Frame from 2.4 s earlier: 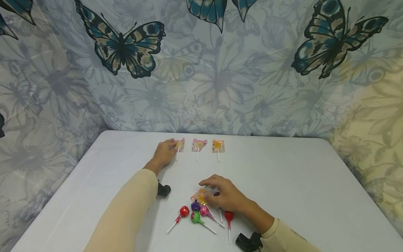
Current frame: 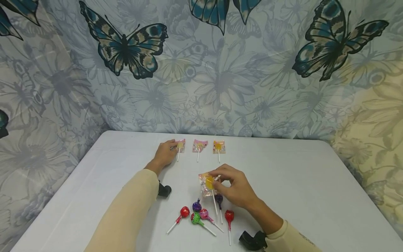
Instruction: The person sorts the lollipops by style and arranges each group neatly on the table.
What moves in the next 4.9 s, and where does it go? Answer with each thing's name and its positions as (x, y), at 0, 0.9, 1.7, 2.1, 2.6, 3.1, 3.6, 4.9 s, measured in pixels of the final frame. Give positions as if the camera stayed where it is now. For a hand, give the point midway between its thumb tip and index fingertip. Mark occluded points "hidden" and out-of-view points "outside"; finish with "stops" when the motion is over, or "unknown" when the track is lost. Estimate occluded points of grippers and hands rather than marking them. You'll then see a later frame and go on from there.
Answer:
flat orange lollipop in clear wrapper: (210, 184) (222, 170) (234, 146) (235, 140) (237, 137) (237, 139) (237, 143) (238, 147)
right hand: (215, 179) (231, 167) (244, 143) (245, 137) (247, 132) (247, 135) (246, 139) (249, 143)

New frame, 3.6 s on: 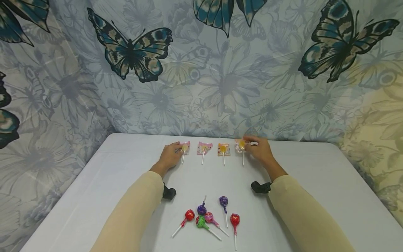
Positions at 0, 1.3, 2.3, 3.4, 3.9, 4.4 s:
left hand: (187, 148) (187, 148) (181, 135) (188, 174) (190, 193) (194, 207)
right hand: (251, 141) (254, 146) (258, 140) (253, 169) (242, 192) (240, 210)

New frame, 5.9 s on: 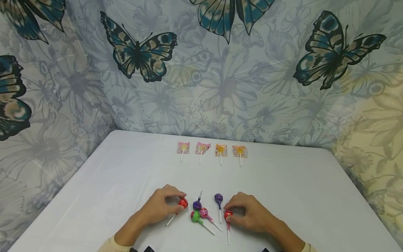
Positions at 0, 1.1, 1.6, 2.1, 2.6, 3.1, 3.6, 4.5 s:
round red lollipop: (182, 205) (175, 170) stops
round red lollipop: (228, 218) (229, 218) (229, 217) (228, 218) (228, 217) (229, 211) (231, 185) (198, 163)
left hand: (190, 203) (182, 169) stops
right hand: (230, 217) (231, 216) (231, 216) (231, 217) (231, 216) (232, 209) (234, 183) (202, 161)

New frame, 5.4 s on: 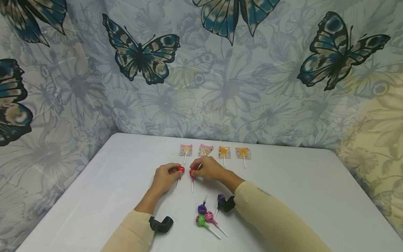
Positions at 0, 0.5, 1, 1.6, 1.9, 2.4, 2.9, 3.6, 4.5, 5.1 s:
round purple lollipop: (220, 200) (220, 200) (220, 200) (220, 200) (220, 200) (220, 200) (220, 200) (220, 200) (221, 200) (225, 191)
right hand: (196, 173) (196, 173) (196, 172) (206, 163) (216, 165) (225, 175) (225, 187) (223, 195) (225, 200) (230, 189)

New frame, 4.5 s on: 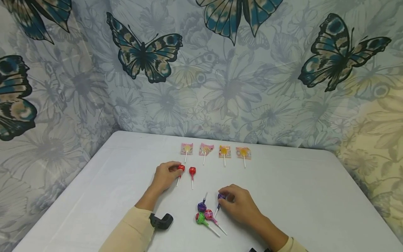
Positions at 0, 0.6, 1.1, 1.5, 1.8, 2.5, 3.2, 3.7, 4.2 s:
round purple lollipop: (221, 198) (226, 189) (228, 174) (222, 166) (216, 163) (209, 164) (207, 168) (205, 173) (205, 173)
right hand: (224, 198) (230, 188) (233, 173) (226, 164) (220, 161) (213, 162) (211, 166) (210, 171) (209, 171)

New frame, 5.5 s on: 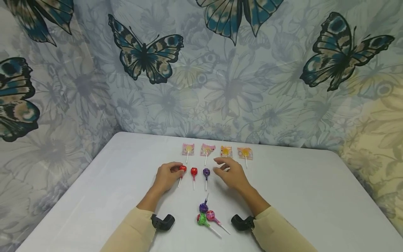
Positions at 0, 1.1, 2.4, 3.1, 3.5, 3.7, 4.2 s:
round pink lollipop: (212, 217) (212, 217) (211, 216) (217, 211) (221, 205) (223, 201) (225, 181)
right hand: (219, 165) (215, 199) (214, 218) (219, 213) (225, 208) (227, 205) (230, 184)

